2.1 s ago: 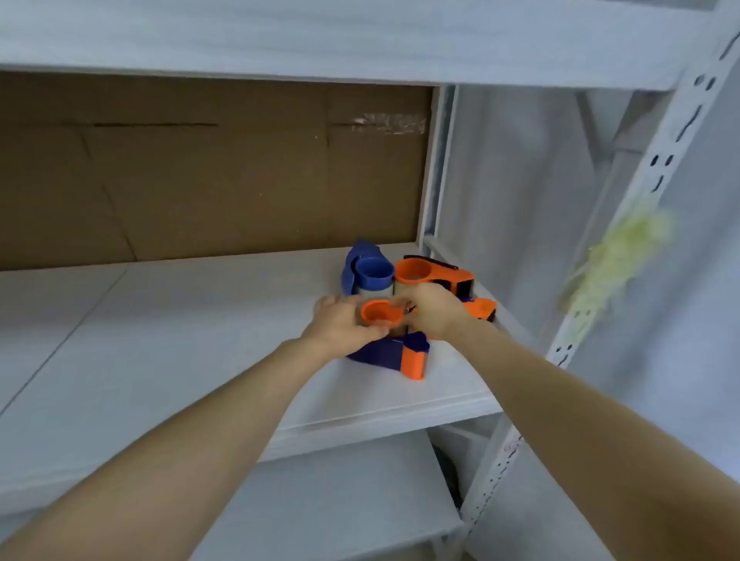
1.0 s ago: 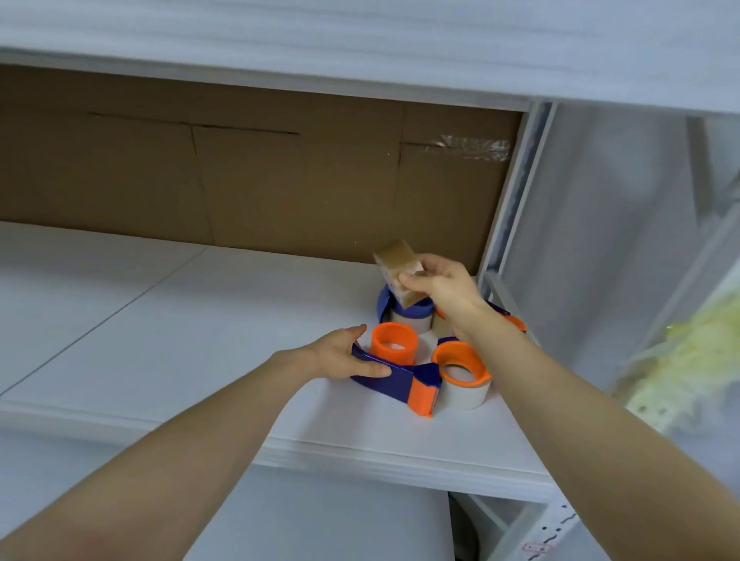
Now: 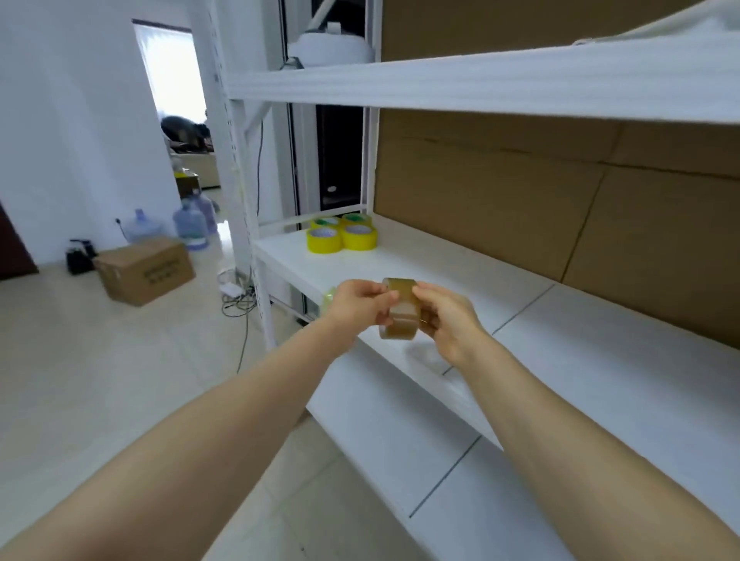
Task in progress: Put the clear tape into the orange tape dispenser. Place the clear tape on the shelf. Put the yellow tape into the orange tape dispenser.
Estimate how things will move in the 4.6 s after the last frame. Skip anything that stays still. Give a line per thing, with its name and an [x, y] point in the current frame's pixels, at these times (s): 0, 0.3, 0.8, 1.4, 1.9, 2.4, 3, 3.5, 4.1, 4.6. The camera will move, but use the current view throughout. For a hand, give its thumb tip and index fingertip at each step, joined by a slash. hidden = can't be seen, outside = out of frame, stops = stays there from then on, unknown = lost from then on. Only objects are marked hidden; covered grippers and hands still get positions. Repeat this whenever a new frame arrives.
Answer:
brownish clear tape roll: [399, 309] [323, 278] [274, 239] [295, 240] [292, 241] [292, 241] hidden hidden hidden hidden
yellow tape roll: [324, 239] [324, 239] [324, 239] [322, 238] [319, 228] [398, 242] [682, 437] outside outside outside
left hand: [396, 296]/[394, 298] [308, 264]/[311, 265] [271, 232]/[267, 225] [275, 230]/[283, 228] [297, 207]/[299, 214] [373, 243]/[387, 236] [665, 406]/[669, 411] outside outside outside
right hand: [410, 291]/[410, 285] [322, 282]/[322, 268] [302, 238]/[302, 233] [310, 238]/[315, 235] [324, 217]/[321, 217] [390, 242]/[381, 234] [660, 451]/[690, 453] outside outside outside

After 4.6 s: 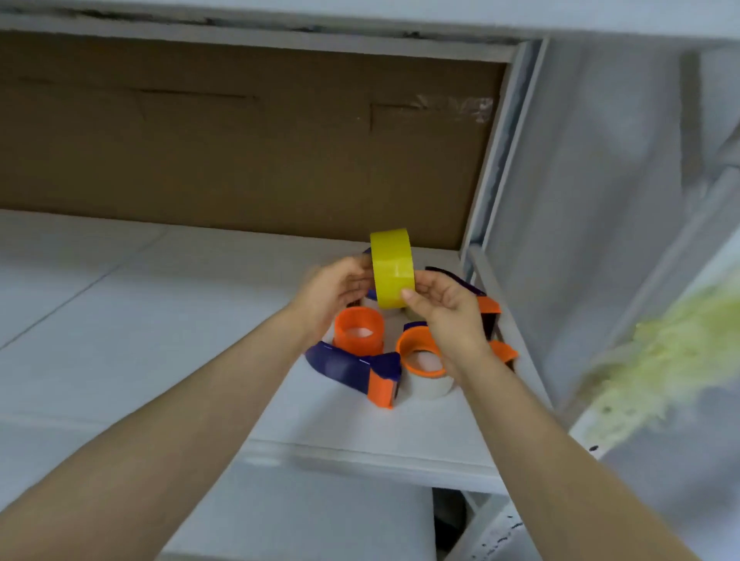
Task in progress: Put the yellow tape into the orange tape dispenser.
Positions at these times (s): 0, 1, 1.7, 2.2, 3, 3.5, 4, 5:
yellow tape roll: [392, 268] [385, 304] [360, 324] [338, 333] [282, 357] [288, 386] [286, 353] [300, 368]
orange and navy tape dispenser: [357, 354] [341, 339] [304, 361] [284, 369] [285, 373] [289, 358] [303, 325] [300, 332]
left hand: [364, 268]/[382, 263] [345, 351]/[353, 320] [339, 404]/[306, 303] [293, 365]/[297, 311] [254, 344]/[266, 343] [273, 349]/[270, 373] [268, 339]/[284, 352] [296, 357]/[314, 355]
right hand: [402, 290]/[403, 274] [408, 273]/[400, 263] [380, 305]/[370, 282] [367, 297]/[359, 299] [324, 372]/[314, 336] [296, 387]/[292, 355] [277, 389]/[287, 374] [314, 386]/[311, 363]

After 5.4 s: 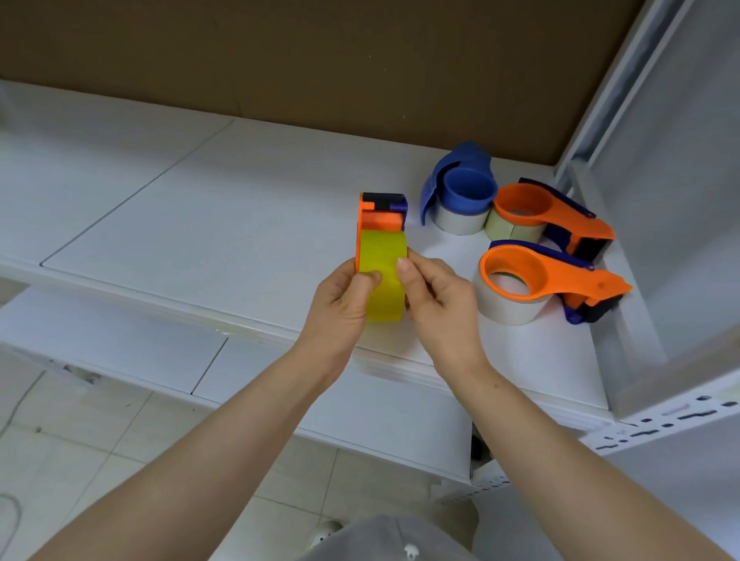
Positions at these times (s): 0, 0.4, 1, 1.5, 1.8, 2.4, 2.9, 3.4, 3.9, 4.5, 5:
yellow tape roll: [383, 275] [382, 276] [380, 274] [381, 272] [382, 271] [395, 267] [429, 260] [439, 253] [443, 254] [404, 259] [409, 268]
orange and navy tape dispenser: [382, 234] [384, 232] [385, 232] [385, 230] [383, 229] [361, 239] [393, 248] [401, 238] [375, 257] [404, 293] [392, 235]
left hand: [375, 269]/[399, 260] [375, 265]/[399, 260] [376, 261]/[396, 263] [381, 242]/[398, 255] [384, 241]/[397, 265] [399, 277]/[399, 254] [406, 255]/[403, 241] [416, 241]/[402, 213] [372, 235]/[393, 214] [388, 237]/[390, 217] [421, 298]/[379, 228]
right hand: [399, 262]/[387, 255] [402, 287]/[399, 258] [397, 286]/[395, 258] [384, 265]/[390, 240] [398, 249]/[403, 242] [408, 221]/[405, 228] [451, 200]/[447, 201] [478, 196]/[470, 198] [455, 188]/[447, 194] [442, 203]/[436, 194] [422, 265]/[409, 247]

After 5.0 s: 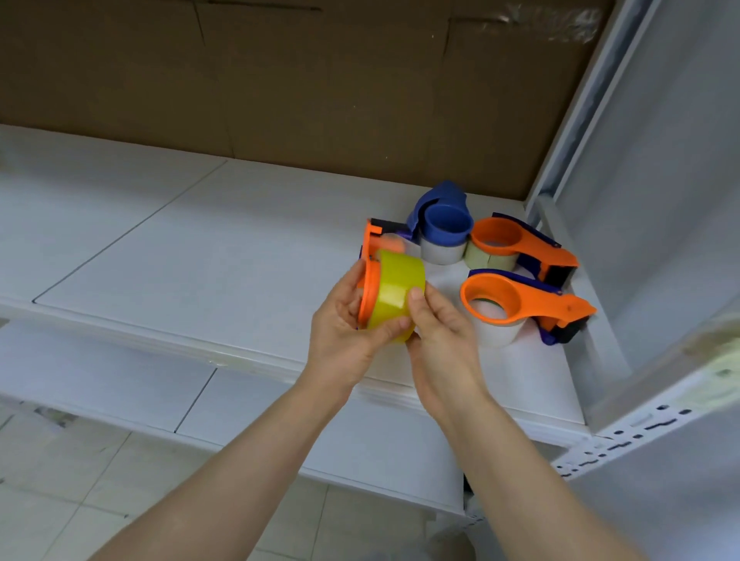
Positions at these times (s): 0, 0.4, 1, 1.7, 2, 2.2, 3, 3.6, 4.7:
yellow tape roll: [395, 296] [388, 306] [388, 312] [389, 320] [391, 320] [385, 318] [385, 322] [384, 334] [378, 323]
orange and navy tape dispenser: [379, 266] [382, 275] [377, 278] [393, 279] [395, 278] [396, 278] [399, 286] [413, 301] [411, 307]
left hand: [408, 323]/[367, 260] [403, 329]/[389, 294] [406, 322]/[408, 302] [404, 314]/[401, 319] [396, 311]/[402, 320] [388, 292]/[391, 322] [386, 283]/[392, 312] [410, 266]/[426, 270] [409, 275]/[393, 287]
right hand: [408, 293]/[395, 277] [415, 283]/[432, 257] [382, 257]/[381, 260] [415, 226]/[413, 234] [428, 224]/[424, 231] [434, 198]/[431, 216] [420, 255]/[425, 249] [427, 265]/[428, 261] [424, 266]/[432, 270]

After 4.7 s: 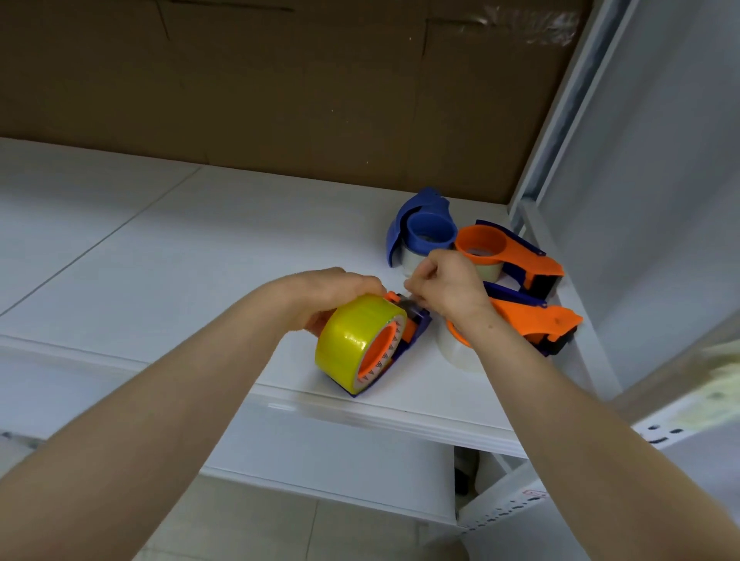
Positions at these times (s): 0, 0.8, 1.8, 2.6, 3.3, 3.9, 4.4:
yellow tape roll: [361, 342] [373, 332] [398, 345] [392, 339] [346, 349] [348, 345] [351, 344]
orange and navy tape dispenser: [394, 324] [404, 321] [392, 290] [385, 285] [360, 296] [364, 295] [369, 292]
left hand: [391, 292]/[376, 303] [380, 276]/[386, 289] [407, 294]/[415, 293] [408, 301]/[409, 288] [384, 278]/[365, 285] [378, 275]/[371, 280] [374, 272]/[370, 279]
right hand: [408, 280]/[415, 285] [381, 239]/[398, 231] [422, 257]/[422, 250] [393, 243]/[405, 244] [351, 225]/[367, 228] [349, 221]/[369, 225] [358, 221]/[377, 226]

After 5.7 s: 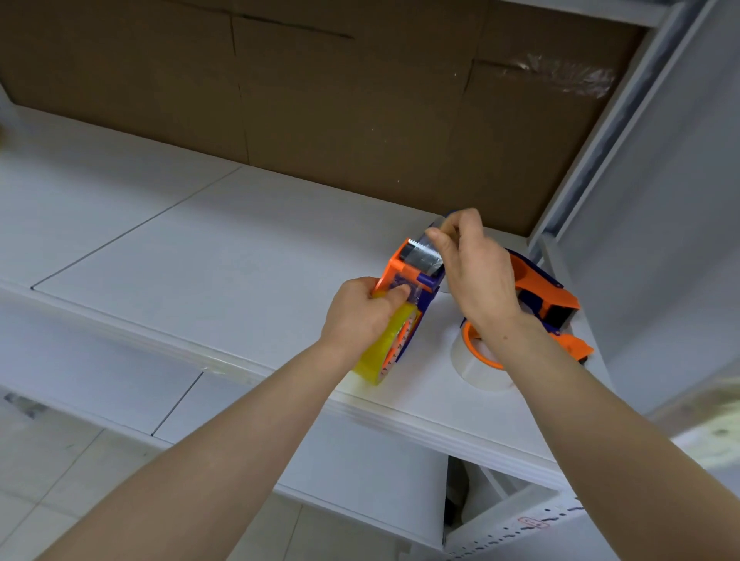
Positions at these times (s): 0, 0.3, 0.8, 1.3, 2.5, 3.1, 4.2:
yellow tape roll: [387, 341] [393, 339] [403, 335] [408, 336] [381, 332] [368, 328] [363, 315]
orange and navy tape dispenser: [408, 295] [412, 292] [423, 290] [428, 292] [407, 294] [392, 284] [387, 273]
left hand: [409, 280]/[409, 295] [423, 288]/[420, 299] [422, 281]/[426, 280] [429, 303]/[434, 291] [396, 281]/[394, 276] [373, 267]/[370, 271] [371, 262]/[366, 256]
right hand: [430, 229]/[446, 234] [422, 219]/[440, 216] [433, 213]/[448, 210] [444, 216]/[455, 218] [457, 209]/[461, 229] [439, 235]/[446, 247] [401, 215]/[395, 229]

